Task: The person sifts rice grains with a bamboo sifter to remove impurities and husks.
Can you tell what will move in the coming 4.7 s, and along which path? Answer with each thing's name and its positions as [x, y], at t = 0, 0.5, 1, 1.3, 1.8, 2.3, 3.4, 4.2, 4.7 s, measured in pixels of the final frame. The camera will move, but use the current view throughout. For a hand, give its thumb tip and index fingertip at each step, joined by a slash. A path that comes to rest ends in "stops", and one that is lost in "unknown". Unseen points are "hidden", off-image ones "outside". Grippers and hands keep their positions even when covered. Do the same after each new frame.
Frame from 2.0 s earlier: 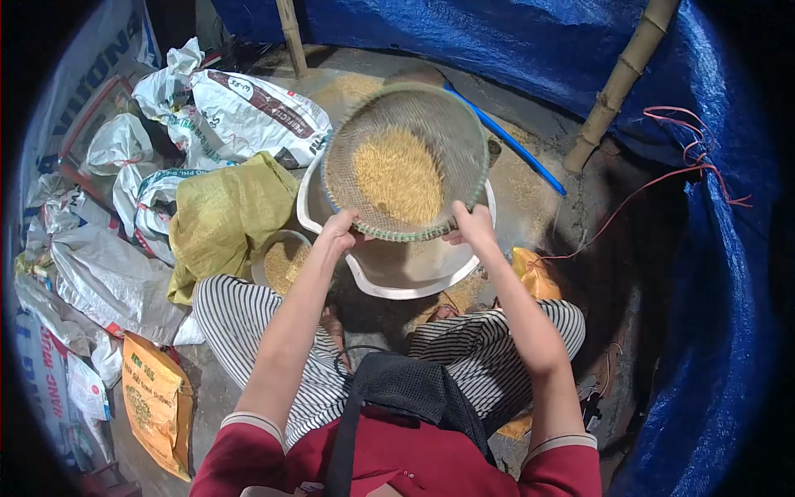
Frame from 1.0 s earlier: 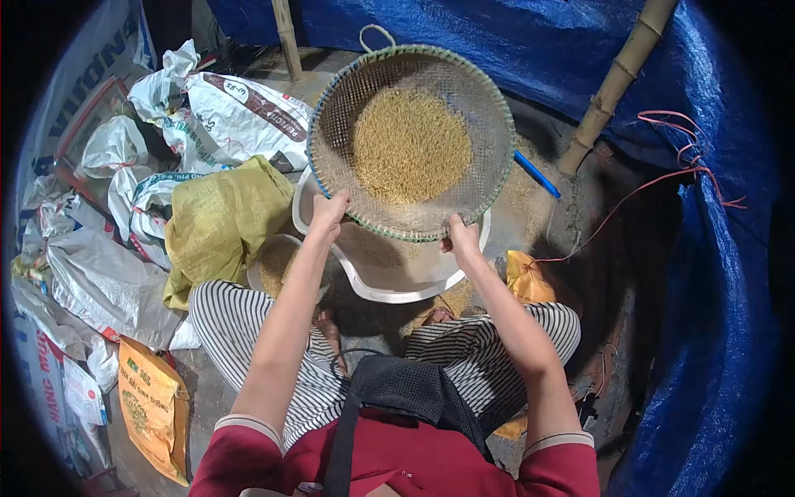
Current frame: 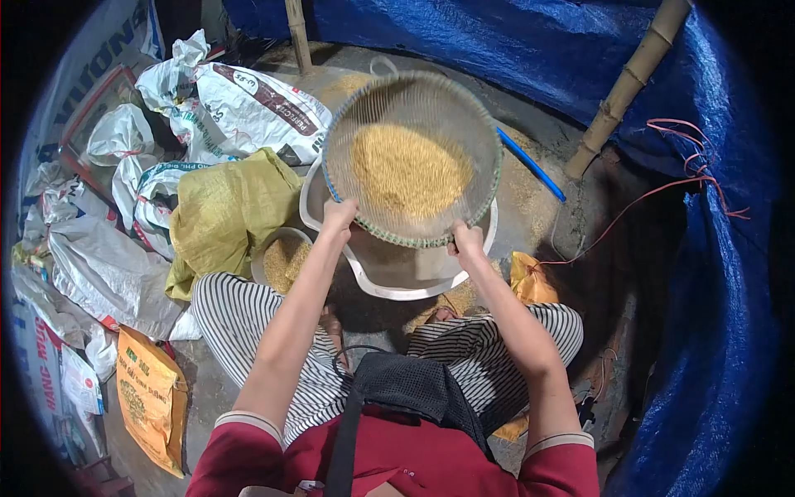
round bamboo sifter: [411, 159] [409, 169] [409, 182] [415, 155] [418, 147] [399, 171] [411, 166] [420, 149] [418, 145]

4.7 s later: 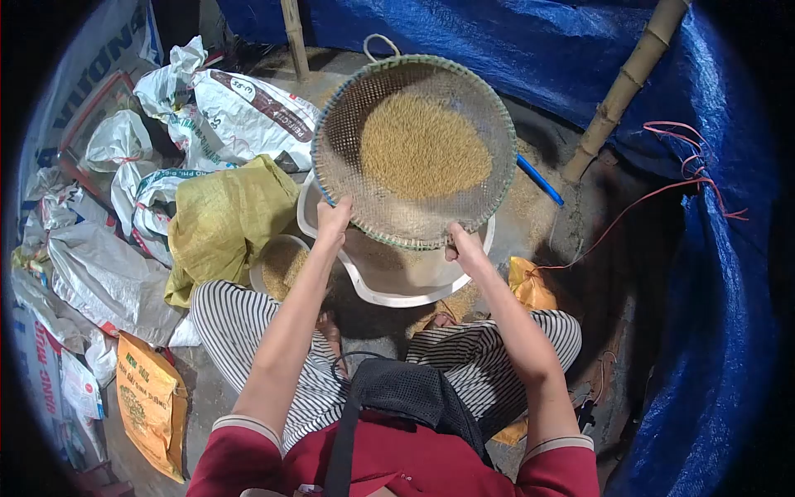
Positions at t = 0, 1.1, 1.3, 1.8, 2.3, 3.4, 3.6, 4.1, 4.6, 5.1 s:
round bamboo sifter: [414, 152] [430, 146] [405, 194] [407, 180] [413, 150] [414, 150] [402, 197] [404, 183] [407, 182] [414, 157]
left hand: [349, 204]/[350, 199] [358, 193]/[359, 195] [355, 217]/[357, 216] [351, 211]/[351, 208] [350, 202]/[353, 200] [354, 206]/[355, 201] [355, 225]/[356, 223] [356, 225]/[359, 220] [354, 211]/[354, 211] [347, 204]/[349, 201]

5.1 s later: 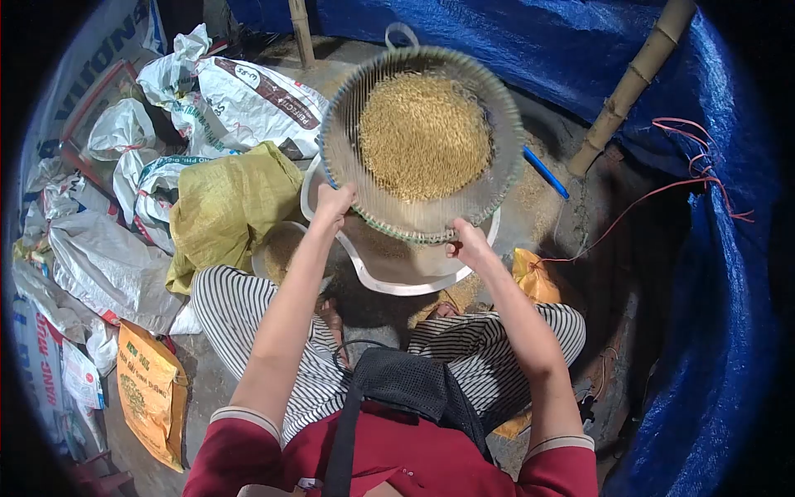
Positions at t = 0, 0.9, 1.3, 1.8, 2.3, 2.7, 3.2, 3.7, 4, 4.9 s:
round bamboo sifter: [421, 144] [405, 154] [407, 168] [409, 167] [408, 171] [401, 147] [391, 139] [406, 134] [448, 108] [414, 134]
small round plastic container: [282, 252] [282, 252] [282, 252] [282, 252] [282, 252] [282, 252] [291, 256] [271, 253] [306, 200] [391, 211]
left hand: [352, 190]/[354, 187] [348, 204]/[350, 201] [346, 194]/[350, 192] [355, 210]/[357, 204] [356, 210]/[358, 207] [316, 185]/[319, 185] [281, 284]/[279, 281] [237, 261]/[238, 256] [268, 215]/[265, 196] [373, 218]/[358, 197]
right hand: [453, 223]/[448, 227] [445, 230]/[442, 231] [438, 238]/[432, 243] [453, 222]/[450, 227] [454, 222]/[449, 233] [445, 209]/[438, 213] [416, 193]/[415, 195] [423, 188]/[423, 190] [455, 171]/[450, 176] [462, 205]/[473, 189]

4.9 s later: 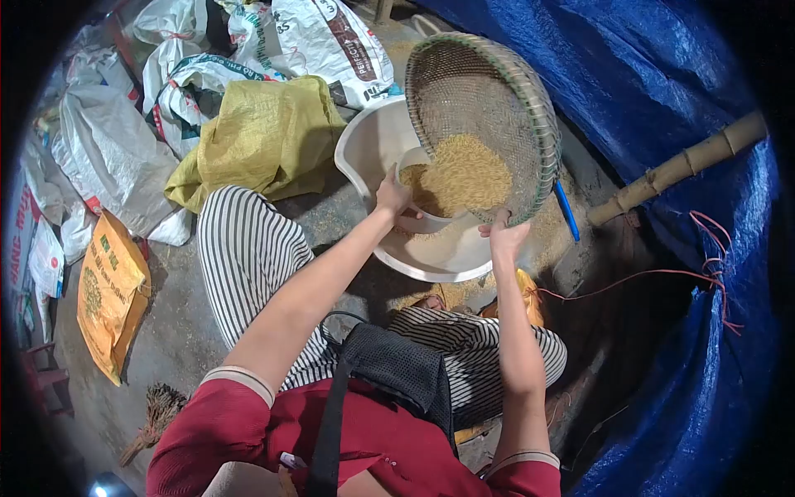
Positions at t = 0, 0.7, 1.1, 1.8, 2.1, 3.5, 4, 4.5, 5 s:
round bamboo sifter: [482, 127] [460, 123] [458, 132] [420, 159] [427, 149] [466, 196] [490, 175] [498, 168] [535, 163]
small round plastic container: [426, 190] [424, 184] [426, 185] hidden hidden [335, 143] [298, 158] [298, 200] [326, 224]
left hand: [409, 190]/[399, 164] [401, 188]/[390, 162] [401, 187]/[394, 161] [403, 177]/[400, 163] [404, 173]/[402, 162] [314, 152]/[310, 134] [278, 181]/[263, 169] [276, 214]/[266, 204] [383, 213]/[370, 212]
right hand: [501, 212]/[516, 201] [511, 207]/[521, 193] [511, 212]/[525, 194] [491, 207]/[521, 184] [494, 206]/[527, 183] [465, 225]/[459, 222] [479, 229]/[479, 228] [486, 220]/[489, 222] [512, 212]/[506, 214]

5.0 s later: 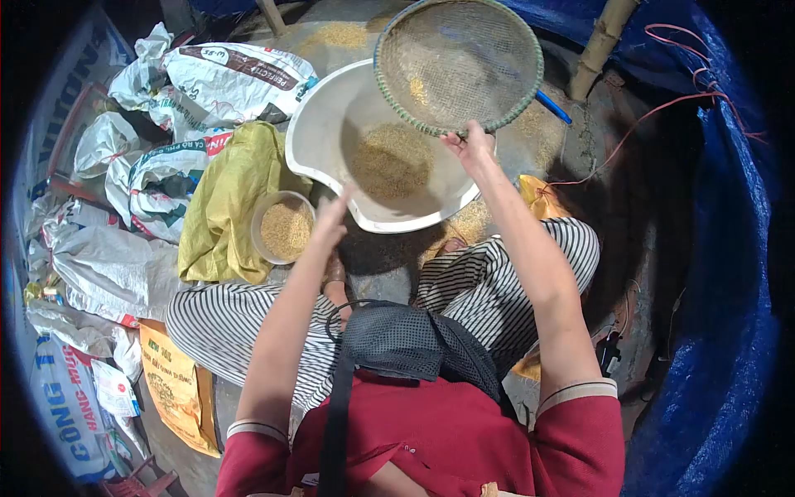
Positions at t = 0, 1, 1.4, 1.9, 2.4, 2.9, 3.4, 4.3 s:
round bamboo sifter: [458, 66] [511, 93] [502, 107] [504, 123] [493, 125] [420, 138] [420, 157] [420, 157]
large white plastic basin: [385, 147] [349, 106] [349, 112] [333, 116] [330, 114] [295, 82] [319, 79] [403, 63]
left hand: [346, 190]/[338, 195] [312, 147]/[303, 113] [305, 148]/[297, 119] [292, 154]/[282, 146] [290, 151]/[281, 143] [266, 138]/[254, 132] [316, 126]/[301, 124] [475, 152]/[457, 143]
right hand: [465, 123]/[463, 128] [509, 141]/[508, 151] [504, 152]/[502, 162] [505, 165]/[502, 174] [499, 165]/[501, 174] [428, 170]/[425, 174] [346, 174]/[348, 173] [352, 175]/[343, 174]

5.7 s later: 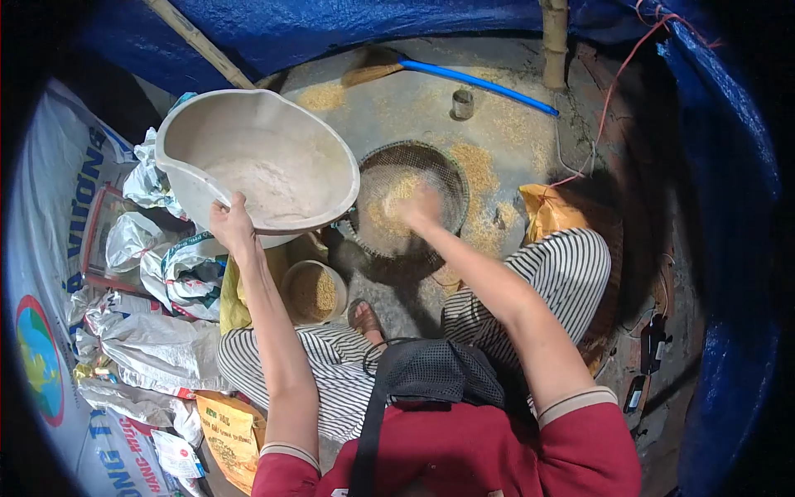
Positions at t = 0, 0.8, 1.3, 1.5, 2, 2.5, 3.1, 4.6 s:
round bamboo sifter: [405, 199] [491, 121] [503, 124] [489, 117] [446, 98] [382, 139] [382, 140] [365, 156]
large white plastic basin: [258, 164] [303, 99] [351, 104] [345, 114] [371, 167] [357, 178] stops
left hand: [238, 194]/[235, 196] [316, 122]/[304, 115] [349, 131]/[337, 123] [337, 133]/[326, 132] [358, 223]/[357, 228] [307, 209]/[317, 212] [337, 221]/[321, 223] [359, 233]/[329, 220]
right hand: [400, 202]/[423, 182] [521, 155]/[521, 155] [527, 155]/[525, 160] [515, 150]/[512, 158] [491, 138]/[492, 137] [425, 166]/[428, 168] [414, 165]/[412, 172] [404, 171]/[401, 178]

